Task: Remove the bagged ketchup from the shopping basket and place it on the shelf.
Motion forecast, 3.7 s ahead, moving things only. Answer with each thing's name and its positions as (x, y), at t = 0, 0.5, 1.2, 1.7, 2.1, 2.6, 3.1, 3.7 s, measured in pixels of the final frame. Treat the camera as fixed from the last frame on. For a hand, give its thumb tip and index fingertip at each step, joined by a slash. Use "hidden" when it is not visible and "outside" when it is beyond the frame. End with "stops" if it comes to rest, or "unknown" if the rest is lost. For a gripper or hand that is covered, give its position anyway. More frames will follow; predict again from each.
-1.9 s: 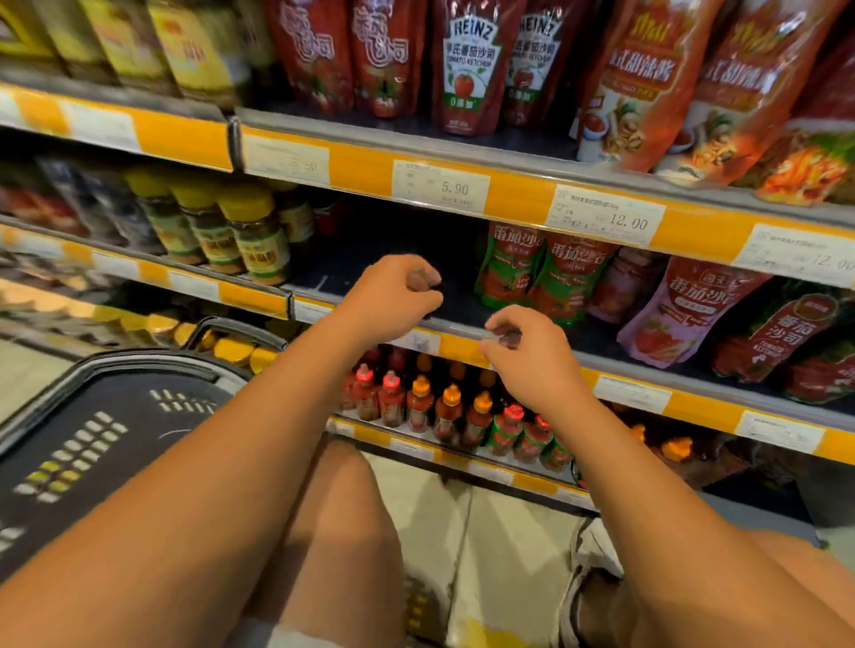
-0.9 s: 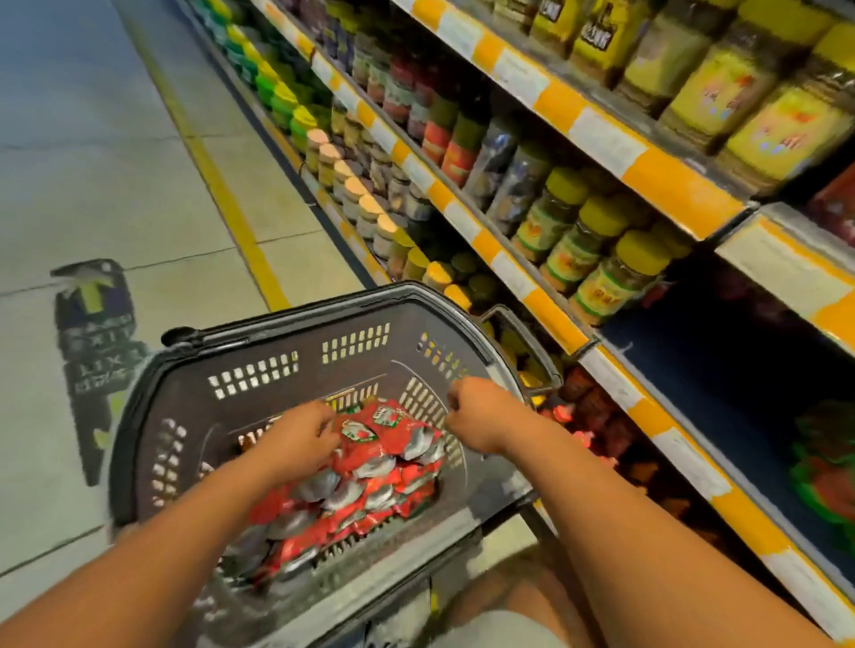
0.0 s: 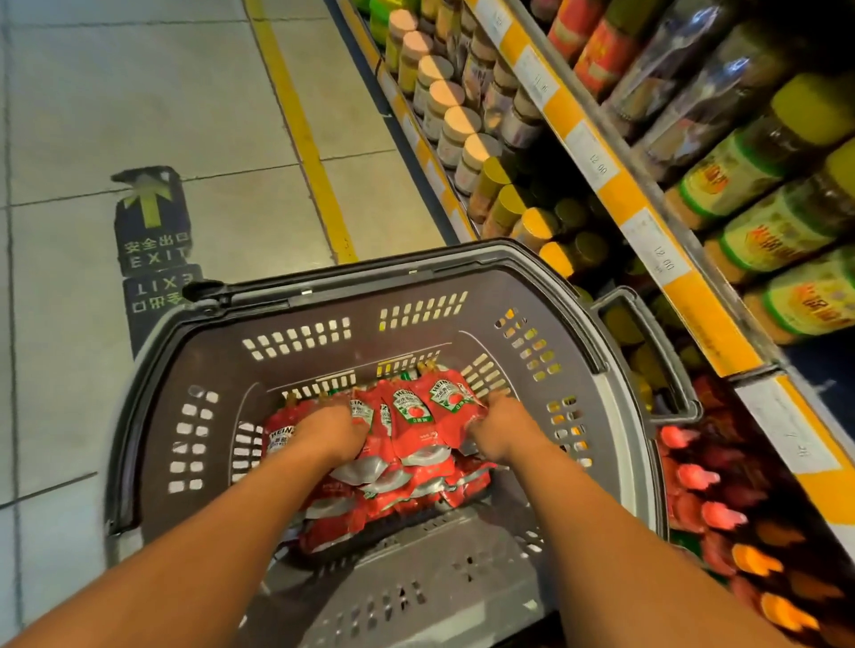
red Heinz ketchup pouch: (358, 441) (364, 442) (361, 441) (438, 430) (670, 515) outside outside outside
red Heinz ketchup pouch: (454, 408) (453, 400) (473, 430) (603, 450) outside outside outside outside
left hand: (364, 416)/(347, 421) (373, 436)/(356, 439) (367, 440)/(347, 428) (435, 427)/(417, 402) (635, 449)/(627, 444) outside outside outside
right hand: (471, 428)/(482, 414) (462, 419)/(477, 404) (468, 426)/(490, 429) (609, 447)/(603, 434) outside outside outside outside

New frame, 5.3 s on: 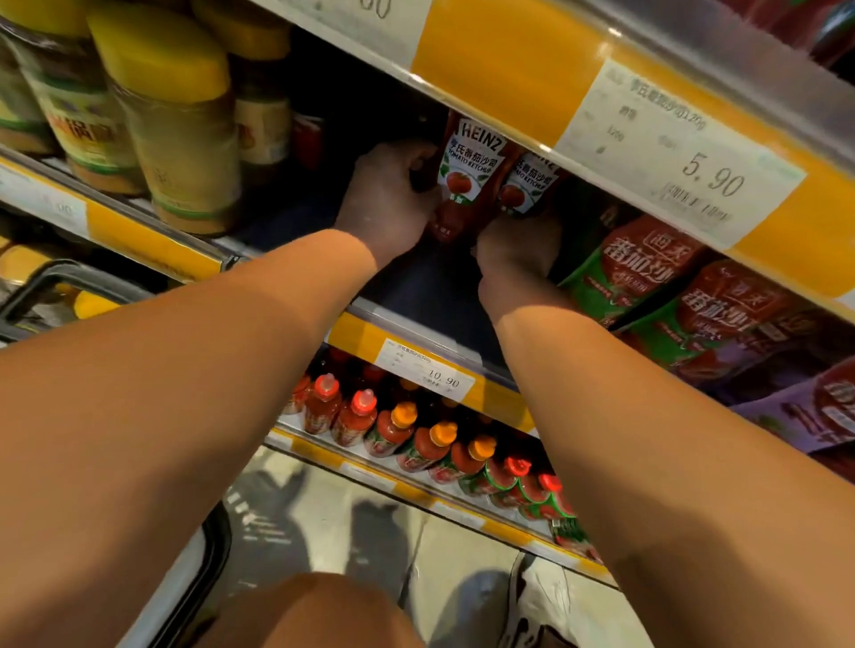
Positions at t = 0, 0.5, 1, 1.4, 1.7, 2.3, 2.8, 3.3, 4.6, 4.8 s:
left hand: (447, 184)/(448, 157) (461, 178)/(461, 155) (381, 217)/(377, 190) outside outside outside outside outside outside outside
right hand: (509, 211)/(520, 207) (504, 220)/(509, 208) (467, 270)/(469, 255) (99, 459)/(102, 408) outside outside outside outside/(1, 574) outside outside

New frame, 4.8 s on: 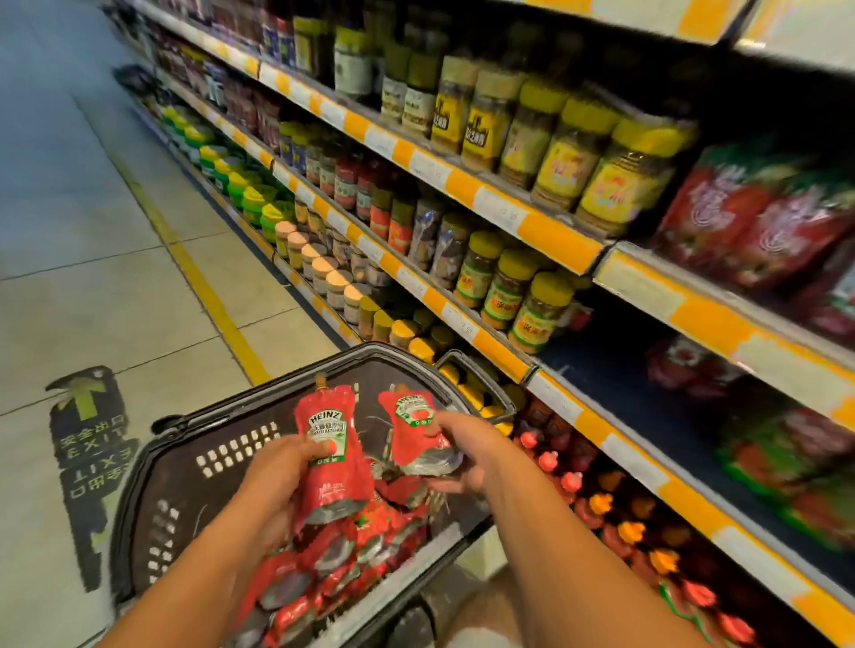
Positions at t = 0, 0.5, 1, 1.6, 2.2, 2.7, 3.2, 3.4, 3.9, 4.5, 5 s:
red Heinz ketchup pouch: (330, 452) (457, 417) (599, 402) (648, 370) (649, 376) (646, 374) (664, 367) (669, 361) stops
red Heinz ketchup pouch: (419, 430) (591, 434) (706, 438) (708, 404) (708, 402) (710, 401) (714, 386) (719, 381) (727, 377) (721, 385) (721, 385)
left hand: (339, 459)/(337, 447) (458, 419)/(448, 402) (596, 405)/(585, 388) (645, 372)/(635, 351) (638, 389)/(641, 362) (630, 385)/(622, 360) (648, 377)/(638, 349) (653, 371)/(646, 344) (663, 366)/(658, 344) (638, 366)/(628, 337) (431, 427)/(439, 404)
right hand: (422, 439)/(421, 437) (593, 465)/(585, 448) (691, 445)/(686, 440) (703, 395)/(735, 398) (706, 420)/(717, 409) (701, 418)/(725, 412) (681, 426)/(693, 417) (687, 417)/(699, 405) (700, 403)/(731, 393) (686, 420)/(699, 399) (549, 433)/(548, 408)

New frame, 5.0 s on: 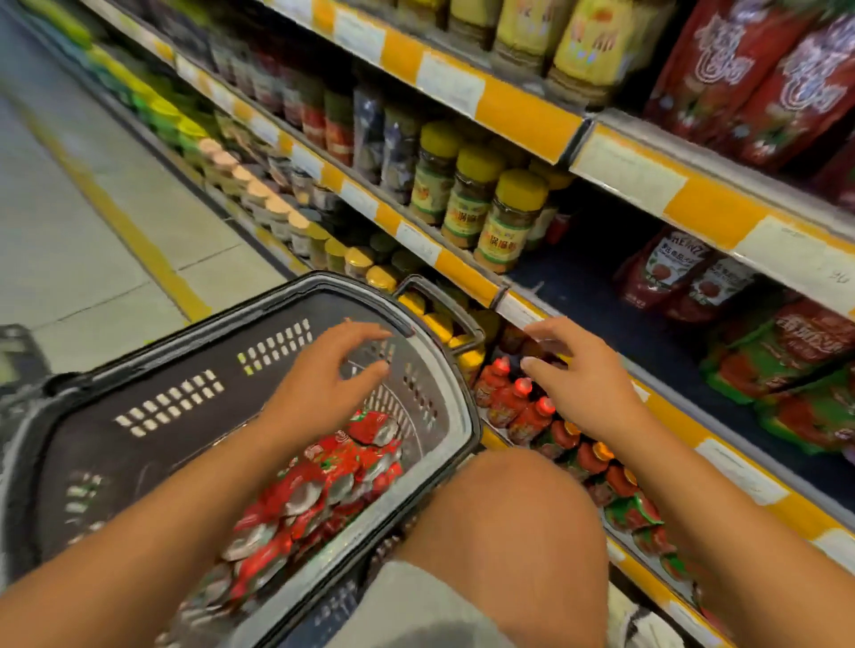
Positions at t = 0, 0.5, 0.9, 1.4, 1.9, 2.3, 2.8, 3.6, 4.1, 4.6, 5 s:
red Heinz ketchup pouch: hidden (223, 508) (232, 502) (237, 499) (242, 491) (245, 491) (242, 472) (321, 394) (519, 346) (656, 309) (656, 298)
red Heinz ketchup pouch: hidden (284, 470) (284, 470) (280, 466) (282, 464) (280, 463) (298, 445) (433, 362) (679, 376) (728, 345) (705, 332)
left hand: (386, 362)/(394, 335) (222, 447)/(217, 443) (234, 490)/(222, 501) (248, 489)/(221, 510) (250, 492)/(225, 501) (253, 492)/(232, 498) (252, 470)/(232, 476) (325, 392)/(312, 394) (500, 346)/(486, 341) (627, 314)/(622, 298) (623, 302)/(627, 278)
right hand: (523, 359)/(522, 331) (346, 404)/(352, 386) (306, 467)/(319, 462) (279, 494)/(303, 461) (288, 475)/(319, 445) (290, 480)/(301, 474) (315, 455)/(320, 447) (468, 382)/(461, 373) (676, 418)/(664, 391) (701, 385)/(723, 365) (680, 355)/(713, 342)

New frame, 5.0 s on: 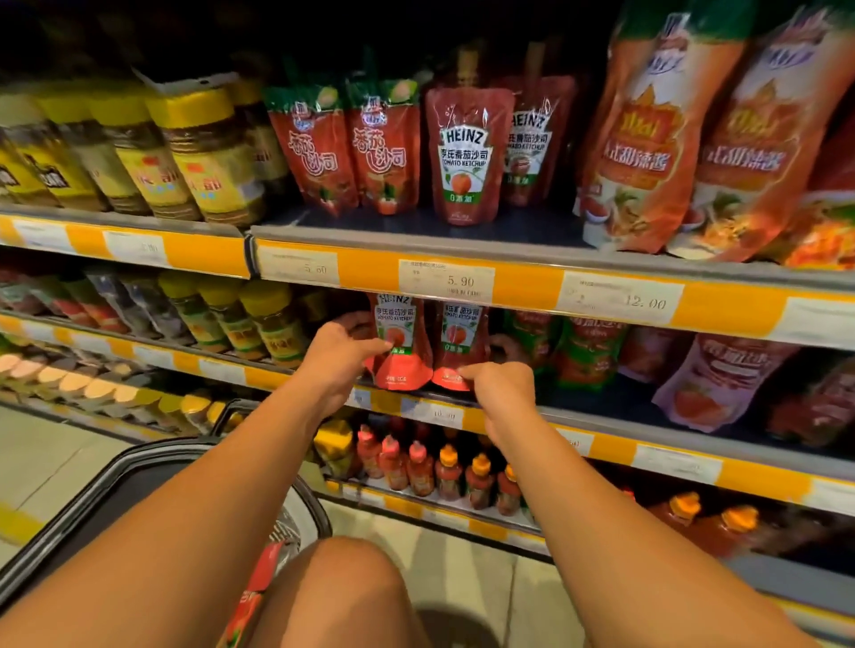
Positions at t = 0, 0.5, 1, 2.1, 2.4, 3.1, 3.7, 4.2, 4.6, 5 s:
red Heinz ketchup pouch: (398, 339) (404, 337) (406, 333) (424, 311) (425, 311) (434, 311) stops
red Heinz ketchup pouch: (460, 342) (462, 336) (464, 333) (469, 310) (470, 311) (478, 311) stops
left hand: (391, 348)/(387, 325) (403, 351)/(394, 326) (408, 354)/(397, 331) (422, 329)/(405, 301) (423, 329)/(407, 302) (432, 331)/(415, 302) (189, 493)/(192, 469) outside outside outside
right hand: (458, 367)/(482, 341) (473, 364)/(483, 330) (466, 352)/(487, 330) (461, 356)/(468, 346) (469, 354)/(471, 349) (473, 356)/(474, 347) (352, 444)/(342, 424) (171, 597)/(181, 561) (216, 592)/(224, 577) (238, 595)/(253, 570)

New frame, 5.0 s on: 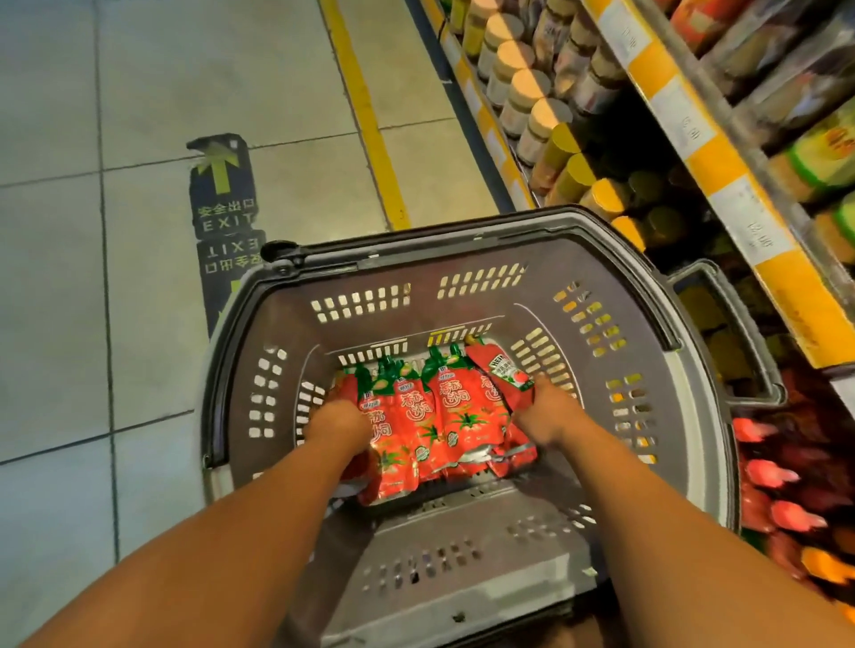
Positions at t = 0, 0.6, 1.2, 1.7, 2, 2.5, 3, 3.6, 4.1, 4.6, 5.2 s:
red Heinz ketchup pouch: (342, 434) (366, 428) (377, 426) (425, 433) (463, 432) outside outside outside outside outside outside
red Heinz ketchup pouch: (505, 377) (502, 381) (493, 395) (517, 392) (565, 363) outside outside outside outside outside outside
left hand: (357, 422)/(346, 416) (383, 426)/(349, 413) (387, 417)/(370, 411) (435, 429)/(429, 426) (470, 415)/(465, 408) (786, 575)/(750, 527) outside outside outside outside outside
right hand: (516, 410)/(530, 397) (524, 399)/(537, 389) (505, 431)/(535, 397) (534, 411)/(555, 415) (630, 385)/(630, 404) outside outside outside outside outside outside

